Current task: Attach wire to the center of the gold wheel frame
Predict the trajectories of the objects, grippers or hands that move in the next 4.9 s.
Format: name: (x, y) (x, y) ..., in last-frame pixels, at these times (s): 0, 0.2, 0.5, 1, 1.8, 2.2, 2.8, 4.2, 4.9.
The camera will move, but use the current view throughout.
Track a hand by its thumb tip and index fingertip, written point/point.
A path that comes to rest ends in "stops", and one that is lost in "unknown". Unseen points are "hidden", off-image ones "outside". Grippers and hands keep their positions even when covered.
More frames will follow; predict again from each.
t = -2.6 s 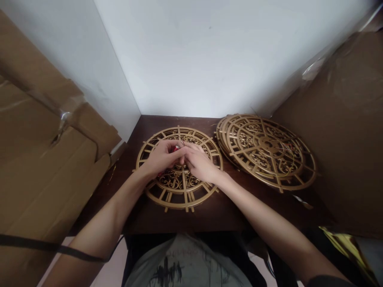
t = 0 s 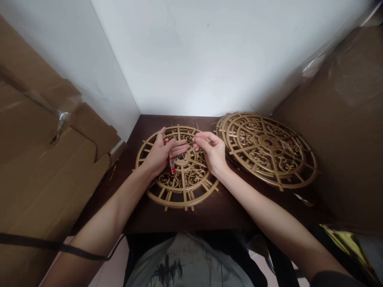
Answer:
red batteries: (171, 158) (170, 158) (170, 159) (169, 157) (152, 154) (159, 152) (178, 152) (172, 147) (171, 147)
thin wire leads: (191, 143) (191, 143) (189, 144) (178, 154) (178, 154) (189, 142) (195, 140) (185, 145) (183, 147)
left hand: (177, 139)/(167, 129) (176, 140)/(167, 133) (179, 140)/(167, 134) (172, 138)/(163, 130) (151, 123)/(148, 115) (160, 129)/(165, 116) (186, 140)/(188, 134) (187, 144)/(180, 133) (182, 139)/(177, 131)
right hand: (195, 140)/(196, 137) (195, 140)/(197, 137) (194, 140)/(198, 130) (182, 156)/(178, 157) (183, 157)/(176, 157) (193, 139)/(190, 140) (197, 136)/(197, 135) (187, 145)/(186, 148) (185, 148)/(183, 156)

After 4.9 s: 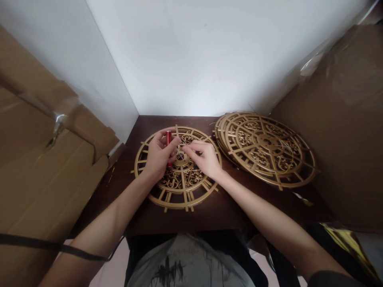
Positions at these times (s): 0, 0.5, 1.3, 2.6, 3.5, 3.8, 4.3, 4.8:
red batteries: (169, 147) (167, 146) (169, 142) (169, 142) (181, 143) stops
thin wire leads: (181, 147) (181, 148) (183, 146) (185, 145) (189, 140) stops
left hand: (181, 140)/(176, 132) (180, 139)/(173, 131) (185, 144)/(177, 131) (185, 144)/(175, 132) (188, 145)/(188, 136) (188, 147)/(189, 137) (188, 148)/(189, 138) (188, 147)/(187, 140)
right hand: (184, 148)/(182, 156) (184, 148)/(182, 156) (184, 149)/(182, 154) (188, 145)/(186, 149) (191, 141)/(189, 142) stops

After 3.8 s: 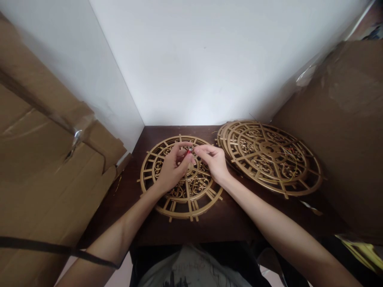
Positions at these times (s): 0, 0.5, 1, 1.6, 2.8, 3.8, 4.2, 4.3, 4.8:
red batteries: (188, 153) (187, 154) (188, 153) (188, 153) (187, 154) (175, 163) (174, 159) stops
thin wire leads: (193, 149) (193, 150) (192, 149) (193, 149) (192, 150) (185, 158) (181, 170) stops
left hand: (193, 156)/(193, 146) (192, 157)/(193, 147) (192, 156)/(191, 149) (192, 157)/(192, 149) (192, 157)/(190, 152) (177, 144)/(172, 144) (174, 142)/(169, 144) stops
right hand: (195, 150)/(193, 151) (195, 150)/(194, 152) (195, 151)/(194, 153) (195, 150)/(194, 152) (194, 151)/(193, 151) (191, 158)/(189, 159) (182, 174)/(185, 178) stops

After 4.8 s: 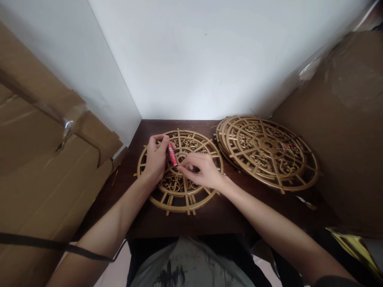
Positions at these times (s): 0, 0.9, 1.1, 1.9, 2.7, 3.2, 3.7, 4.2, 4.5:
thin wire leads: (178, 164) (179, 164) (179, 164) (181, 161) (185, 160) stops
left hand: (170, 136)/(165, 138) (171, 136)/(165, 138) (172, 136)/(165, 138) (179, 141)/(170, 140) (181, 142)/(174, 141) stops
right hand: (180, 168)/(183, 172) (181, 167)/(185, 172) (181, 168)/(186, 173) (182, 171)/(188, 177) (182, 174)/(173, 175) stops

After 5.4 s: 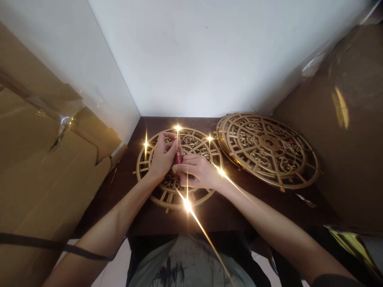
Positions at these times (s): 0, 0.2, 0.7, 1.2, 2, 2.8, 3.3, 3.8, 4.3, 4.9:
red batteries: (178, 154) (178, 154) (178, 154) (178, 155) (179, 154) (176, 155) (180, 161) (177, 169) (174, 169) (170, 158)
thin wire leads: (185, 159) (185, 159) (185, 158) (185, 158) (186, 158) (184, 148) (185, 145) (189, 147) (190, 144) (180, 153)
left hand: (182, 140)/(175, 139) (182, 140)/(175, 139) (182, 140)/(175, 139) (182, 140)/(175, 139) (182, 140)/(175, 139) (178, 137)/(171, 137) (185, 142)/(180, 139) (192, 150)/(194, 148) (189, 145)/(189, 147) (178, 137)/(178, 139)
right hand: (181, 172)/(173, 173) (181, 172)/(173, 173) (181, 172)/(173, 173) (181, 172)/(173, 173) (182, 172)/(173, 174) (194, 148)/(184, 147) (191, 148)/(184, 150) (195, 152)/(187, 151) (195, 151)/(191, 148) (184, 157)/(180, 156)

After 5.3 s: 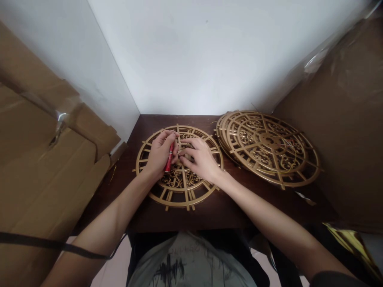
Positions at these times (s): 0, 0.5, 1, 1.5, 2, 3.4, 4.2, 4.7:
thin wire leads: (180, 151) (182, 152) (185, 148) (185, 147) (185, 146) stops
left hand: (178, 135)/(178, 137) (178, 135)/(178, 137) (174, 133)/(175, 135) (165, 130)/(158, 129) (174, 131)/(166, 137) (189, 145)/(185, 143) stops
right hand: (182, 157)/(181, 158) (185, 154)/(186, 159) (189, 144)/(189, 148) (188, 144)/(188, 148) (188, 144)/(188, 147) (187, 146)/(188, 148) (189, 144)/(190, 145) (188, 145)/(189, 145)

